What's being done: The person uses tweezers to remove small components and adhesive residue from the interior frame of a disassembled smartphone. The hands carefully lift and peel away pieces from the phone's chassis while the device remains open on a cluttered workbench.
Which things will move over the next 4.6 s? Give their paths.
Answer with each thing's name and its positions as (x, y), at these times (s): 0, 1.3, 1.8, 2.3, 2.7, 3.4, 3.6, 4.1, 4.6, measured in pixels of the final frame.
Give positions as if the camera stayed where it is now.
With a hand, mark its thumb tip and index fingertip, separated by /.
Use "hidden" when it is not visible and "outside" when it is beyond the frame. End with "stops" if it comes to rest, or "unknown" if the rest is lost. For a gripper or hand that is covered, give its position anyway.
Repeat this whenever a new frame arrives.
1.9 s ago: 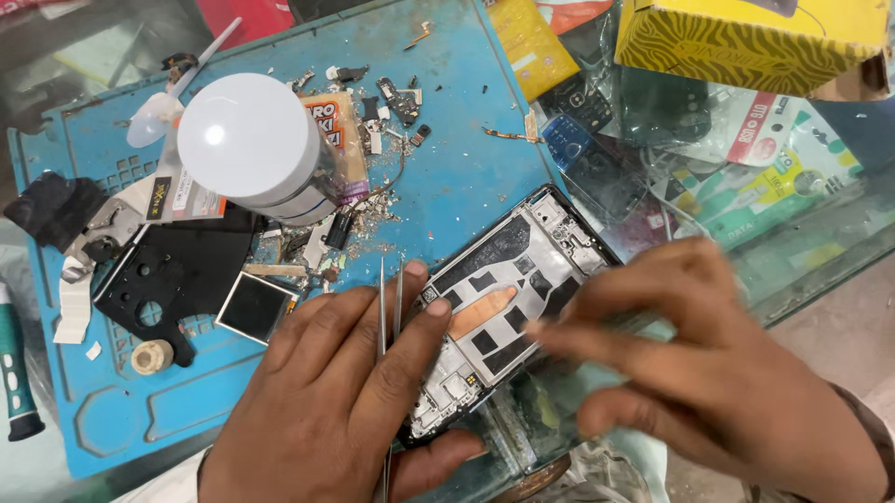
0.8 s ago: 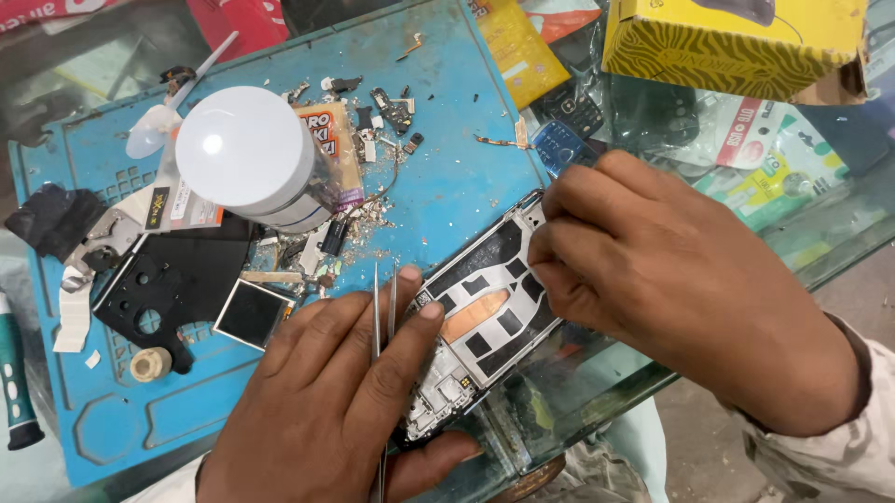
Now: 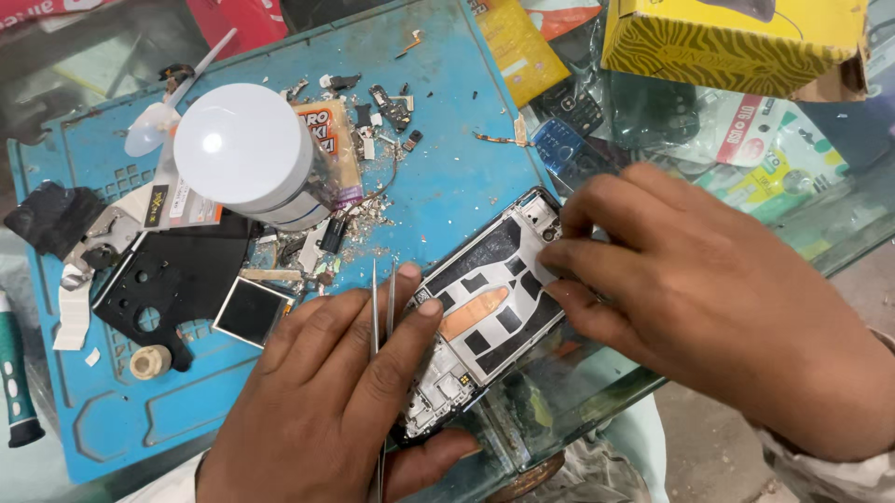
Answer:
disassembled smartphone frame: (485, 313) (488, 315) (489, 315) (490, 315) (487, 313) (487, 329) (492, 311) (494, 293) (494, 298)
metal tweezers: (380, 377) (382, 380) (383, 378) (378, 376) (375, 370) (374, 367) (359, 379) (362, 375) (356, 367)
left hand: (463, 448)/(422, 313) (466, 446)/(419, 315) (469, 445)/(423, 310) (462, 443)/(421, 309) (459, 440)/(419, 302) (438, 429)/(421, 313) (440, 406)/(406, 304) (450, 394)/(393, 276) (449, 396)/(378, 267)
right hand: (559, 304)/(551, 258) (578, 282)/(554, 239) (543, 256)/(550, 222) (731, 289)/(752, 259) (716, 377)/(725, 354) (625, 404)/(638, 378) (639, 431)/(627, 402) (688, 380)/(697, 320) (589, 351)/(570, 197)

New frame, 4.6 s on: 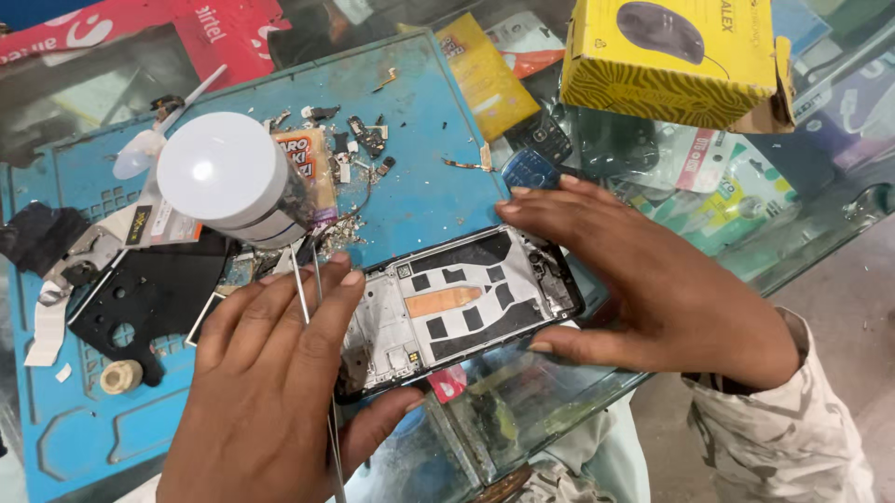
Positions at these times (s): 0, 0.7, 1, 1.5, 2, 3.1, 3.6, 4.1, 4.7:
disassembled smartphone frame: (450, 305) (472, 281) (469, 282) (476, 275) (478, 289) (491, 302) (501, 305) (503, 296) (503, 296)
left hand: (412, 399)/(345, 279) (387, 375)/(345, 274) (376, 369)/(350, 278) (396, 391)/(347, 276) (394, 386)/(350, 274) (397, 390)/(362, 284) (393, 395)/(362, 302) (393, 391)/(366, 285) (388, 391)/(366, 288)
right hand: (537, 351)/(512, 213) (555, 358)/(528, 216) (548, 351)/(525, 217) (543, 353)/(520, 222) (554, 381)/(521, 226) (561, 390)/(518, 266) (558, 389)/(496, 302) (666, 232)/(638, 165) (700, 226)/(679, 154)

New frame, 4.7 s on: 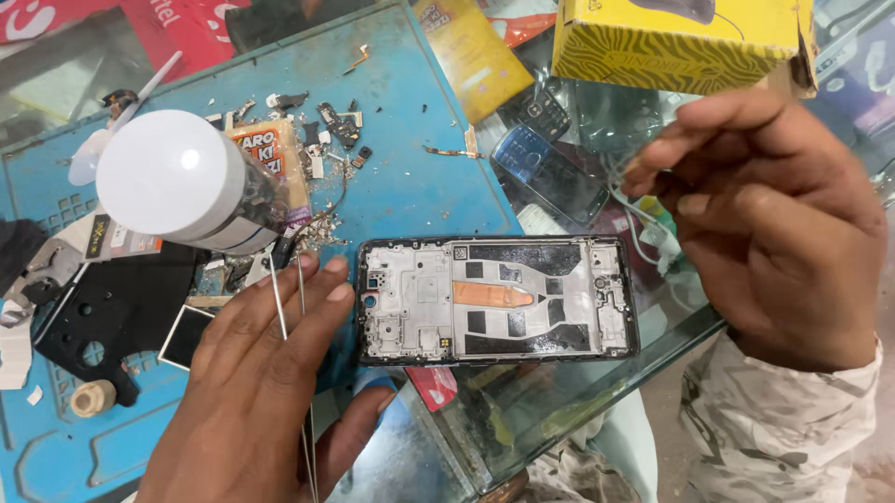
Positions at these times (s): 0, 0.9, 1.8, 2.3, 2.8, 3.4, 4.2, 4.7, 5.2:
disassembled smartphone frame: (496, 299) (496, 299) (496, 299) (496, 299) (484, 279) (490, 282) (489, 284) (490, 280) (494, 272)
metal tweezers: (299, 374) (304, 388) (295, 399) (292, 495) (333, 478) (318, 462) (320, 455) (356, 437) (365, 420)
left hand: (376, 397)/(342, 293) (379, 399)/(335, 292) (395, 434)/(326, 304) (353, 481)/(349, 387) (398, 432)/(374, 423) (391, 417)/(376, 405) (392, 417)/(375, 405) (408, 419)/(377, 419) (406, 400)/(379, 389)
right hand: (713, 205)/(688, 123) (580, 362)/(565, 221) (600, 353)/(569, 201) (553, 401)/(510, 218) (474, 358)/(445, 240) (478, 360)/(443, 239) (486, 346)/(462, 236) (492, 347)/(461, 235) (490, 343)/(451, 260)

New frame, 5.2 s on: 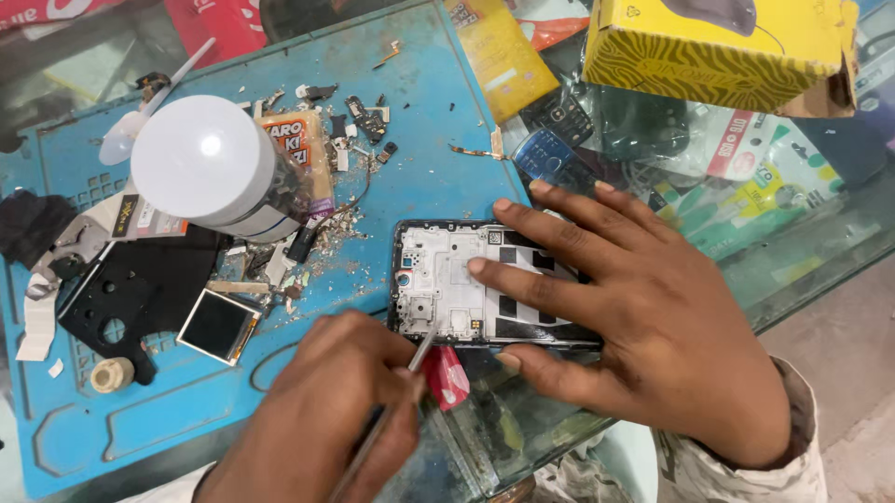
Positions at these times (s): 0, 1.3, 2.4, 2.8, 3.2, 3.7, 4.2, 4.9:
metal tweezers: (380, 425) (358, 390) stops
left hand: (422, 408)/(397, 394) (402, 374)/(373, 363) (407, 369)/(385, 361) (408, 370)/(383, 360) (410, 373)/(383, 361) (411, 370)/(381, 360) (411, 370)/(387, 359) (405, 369)/(379, 357)
right hand: (512, 357)/(478, 270) (488, 373)/(448, 350) (477, 368)/(448, 356) (472, 365)/(452, 357) (475, 365)/(457, 354) (482, 372)/(452, 353) (493, 363)/(461, 331) (474, 387)/(462, 333)

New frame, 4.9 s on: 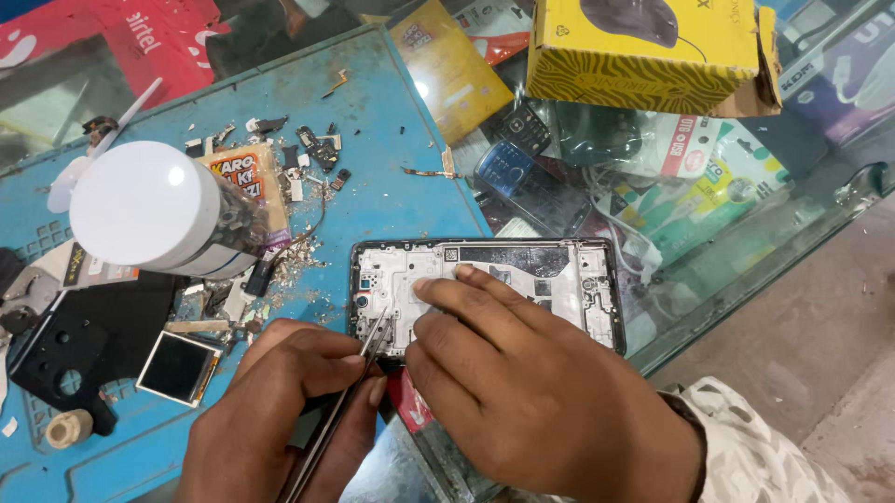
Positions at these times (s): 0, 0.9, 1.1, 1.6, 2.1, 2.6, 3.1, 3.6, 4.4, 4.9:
disassembled smartphone frame: (484, 300) (487, 302) (486, 304) (487, 304) (486, 304) (488, 308) (472, 313) (470, 311) stops
metal tweezers: (333, 411) (335, 411) (334, 413) (336, 414) (336, 416) (338, 419) (322, 481) (315, 495) (324, 477) (335, 463)
left hand: (377, 390)/(350, 380) (376, 393)/(351, 381) (377, 392)/(352, 380) (381, 395)/(353, 381) (382, 395)/(354, 380) (387, 396)/(354, 383) (379, 440)/(359, 427) (376, 458)/(353, 440) stops
right hand: (442, 400)/(427, 347) (449, 402)/(423, 346) (446, 401)/(422, 341) (438, 394)/(428, 346) (422, 383)/(423, 346) (448, 377)/(441, 338) (503, 380)/(472, 298) (499, 378)/(472, 298) (495, 378)/(466, 297) (505, 374)/(468, 296)

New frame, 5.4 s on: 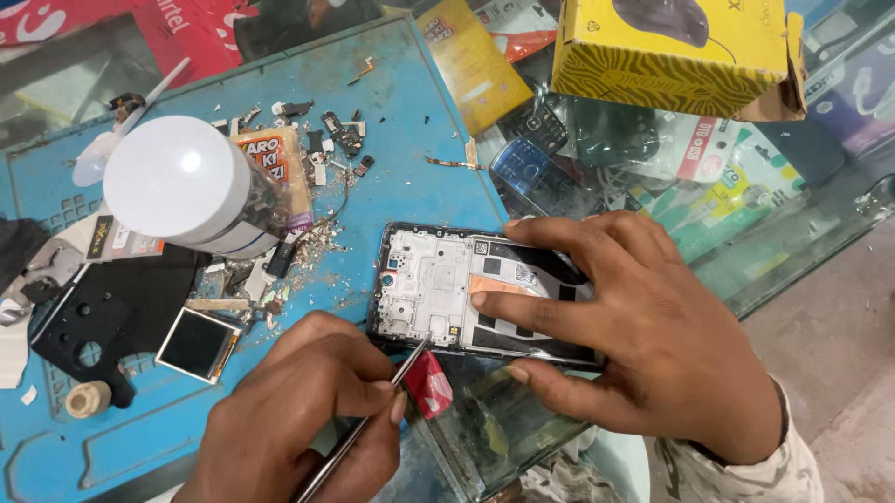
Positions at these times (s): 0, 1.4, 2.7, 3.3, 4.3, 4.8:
disassembled smartphone frame: (498, 293) (480, 308) (486, 315) stops
metal tweezers: (354, 433) (335, 434) (340, 422) (349, 426) (372, 425) (370, 424)
left hand: (396, 409)/(366, 414) (403, 382)/(376, 370) (403, 391)/(381, 372) (410, 392)/(385, 377) (421, 394)/(394, 374) (422, 412)/(392, 388)
right hand: (522, 368)/(478, 291) (453, 375)/(430, 262) (478, 393)/(447, 274) (479, 397)/(452, 273) stops

